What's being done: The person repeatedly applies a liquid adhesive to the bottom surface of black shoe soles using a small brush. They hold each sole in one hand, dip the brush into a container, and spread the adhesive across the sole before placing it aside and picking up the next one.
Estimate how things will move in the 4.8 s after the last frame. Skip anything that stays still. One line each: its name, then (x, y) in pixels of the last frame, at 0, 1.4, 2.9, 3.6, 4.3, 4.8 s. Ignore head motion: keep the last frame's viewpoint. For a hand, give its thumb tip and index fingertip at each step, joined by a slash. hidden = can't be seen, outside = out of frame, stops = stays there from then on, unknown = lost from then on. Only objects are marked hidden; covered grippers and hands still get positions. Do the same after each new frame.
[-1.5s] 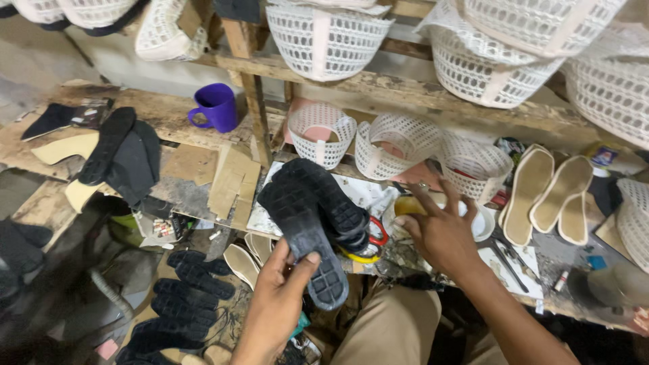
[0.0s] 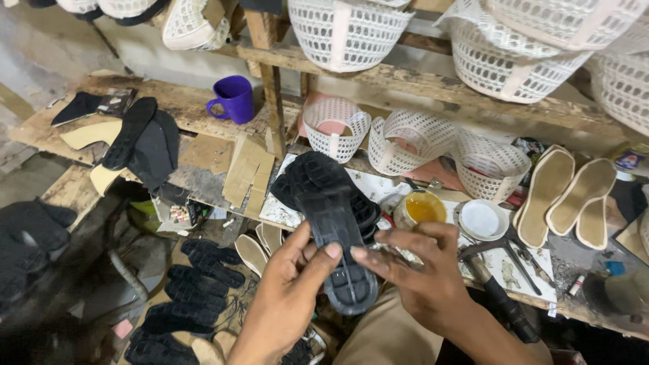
black rubber shoe sole: (337, 241) (286, 224) (332, 246) (347, 269) (338, 262) (326, 241)
left hand: (335, 250)/(340, 220) (296, 227)/(243, 176) (327, 266)/(327, 230) (344, 289)/(337, 237) (337, 268)/(328, 219) (337, 258)/(328, 216)
right hand: (379, 263)/(358, 254) (390, 241)/(365, 215) (366, 274)/(375, 208) (407, 242)/(396, 213) (397, 262)/(362, 264) (387, 259)/(366, 249)

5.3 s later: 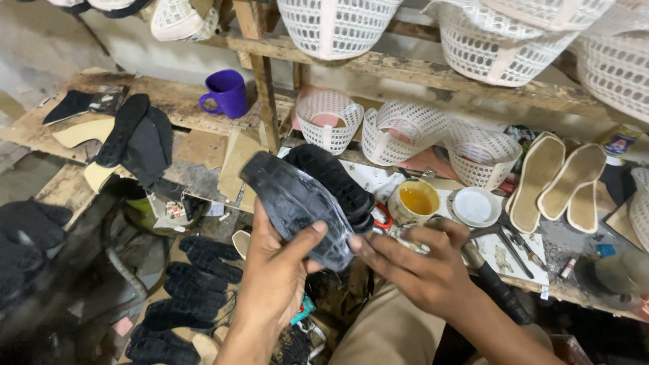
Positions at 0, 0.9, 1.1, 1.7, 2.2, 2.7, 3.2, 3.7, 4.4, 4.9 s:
black rubber shoe sole: (296, 208) (269, 193) (299, 174) (326, 241) (334, 216) (322, 234) (307, 231) (205, 199) (163, 135) (163, 135)
left hand: (322, 227)/(293, 182) (309, 209)/(249, 175) (278, 223)/(246, 170) (333, 237)/(340, 210) (336, 214)/(340, 200) (322, 240)/(320, 204) (306, 229)/(301, 199) (200, 195)/(177, 174) (298, 206)/(292, 186) (316, 210)/(322, 205)
right hand: (371, 260)/(355, 240) (350, 276)/(328, 260) (409, 216)/(412, 196) (395, 234)/(382, 210) (364, 251)/(377, 191) (383, 250)/(342, 248) (372, 273)/(338, 267) (415, 248)/(386, 224) (336, 220)/(341, 171) (380, 233)/(378, 187)

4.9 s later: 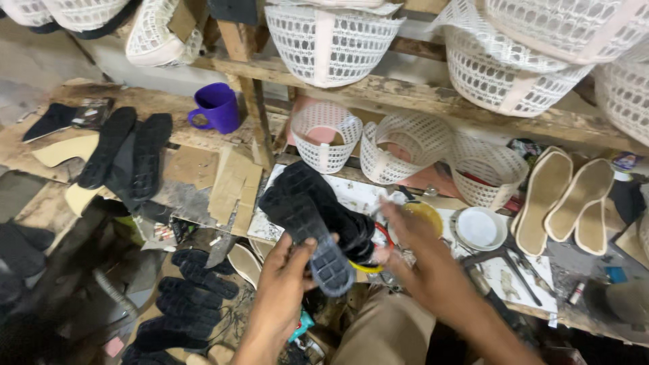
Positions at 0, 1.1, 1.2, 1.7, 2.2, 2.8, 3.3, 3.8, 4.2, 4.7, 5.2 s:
black rubber shoe sole: (308, 235) (344, 273) (342, 275) (328, 253) (287, 236) (297, 226) (312, 324) (309, 276) (299, 274) (329, 297) (334, 301)
left hand: (312, 238)/(319, 230) (338, 263)/(353, 248) (333, 262)/(349, 244) (330, 266)/(336, 239) (320, 259)/(277, 237) (313, 267)/(276, 217) (320, 291)/(309, 239) (296, 251)/(288, 222) (306, 287)/(304, 253) (331, 301)/(328, 258) (337, 311)/(338, 258)
right hand: (381, 262)/(378, 214) (392, 268)/(369, 249) (384, 278)/(361, 261) (379, 284)/(364, 285) (381, 304)/(357, 284) (376, 304)/(356, 281) (376, 270)/(340, 262) (347, 333)/(344, 267) (401, 237)/(409, 207) (401, 252)/(391, 234) (409, 272)/(363, 259)

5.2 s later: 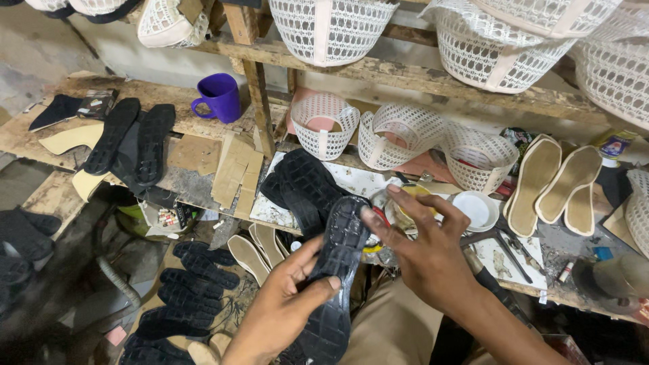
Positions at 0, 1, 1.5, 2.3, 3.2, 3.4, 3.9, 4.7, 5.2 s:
black rubber shoe sole: (333, 276) (325, 253) (343, 267) (328, 257) (295, 232) (279, 225) (273, 221) (286, 275) (309, 289)
left hand: (336, 284)/(337, 236) (329, 280)/(312, 228) (340, 285)/(331, 233) (335, 276)/(320, 221) (313, 248)/(295, 213) (304, 242)/(269, 203) (307, 237)/(261, 202) (299, 238)/(297, 214) (315, 244)/(315, 218)
right hand: (405, 248)/(361, 234) (415, 204)/(418, 199) (386, 241)/(359, 234) (380, 247)/(350, 245) (380, 263)/(351, 246) (364, 286)/(347, 264) (355, 286)/(344, 262) (408, 220)/(417, 214) (374, 267)/(341, 267)

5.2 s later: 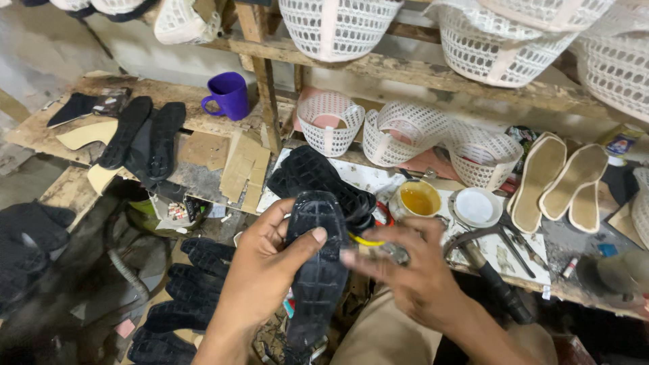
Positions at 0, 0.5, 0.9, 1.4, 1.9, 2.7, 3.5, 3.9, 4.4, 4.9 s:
black rubber shoe sole: (314, 274) (325, 260) (318, 254) (239, 220) (193, 188) (200, 165) stops
black rubber shoe sole: hidden hidden hidden (315, 208) (315, 208) (315, 208) (314, 203) (341, 234) (354, 242) (345, 225)
left hand: (320, 233)/(320, 209) (327, 260)/(320, 217) (318, 249)/(314, 212) (238, 207)/(222, 189) (194, 176)/(176, 161) (302, 202)/(292, 182) (326, 227)/(317, 208) (340, 235)/(344, 217) (347, 235)/(356, 216) (343, 231)/(350, 211)
right hand: (377, 257)/(345, 255) (390, 243)/(349, 220) (373, 280)/(342, 288) (414, 259)/(384, 248) (429, 261)/(412, 235) (342, 233)/(344, 185) (405, 216)/(410, 196) (413, 212)/(401, 211) (393, 243)/(370, 219) (391, 255)/(384, 246)

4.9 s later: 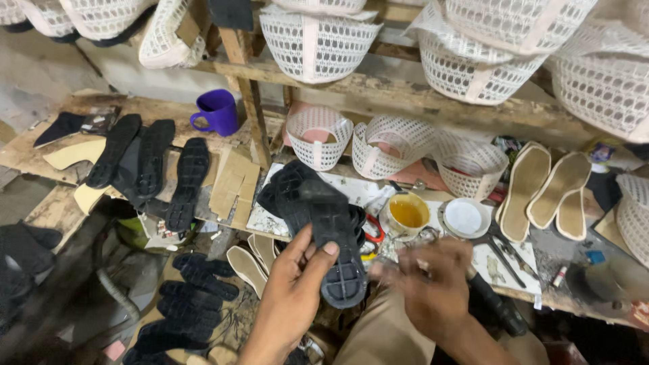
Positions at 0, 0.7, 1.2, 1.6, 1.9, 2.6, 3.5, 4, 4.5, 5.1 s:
black rubber shoe sole: (335, 241) (304, 226) (281, 223) (294, 237) (319, 276) (328, 278) (338, 276) (327, 270) (322, 258) (288, 230)
left hand: (332, 248)/(339, 226) (332, 242)/(285, 219) (319, 240)/(271, 220) (291, 236)/(256, 199) (316, 261)/(313, 224) (330, 264)/(329, 235) (335, 288)/(338, 244) (327, 266)/(321, 224) (333, 275)/(320, 220) (319, 258)/(288, 206)
right hand: (381, 270)/(372, 262) (389, 283)/(361, 266) (374, 296)/(348, 268) (377, 253)/(357, 229) (367, 261)/(338, 258) (360, 273)/(366, 217) (386, 264)/(359, 243) (389, 264)/(361, 264) (383, 267)/(350, 249) (374, 274)/(348, 256)

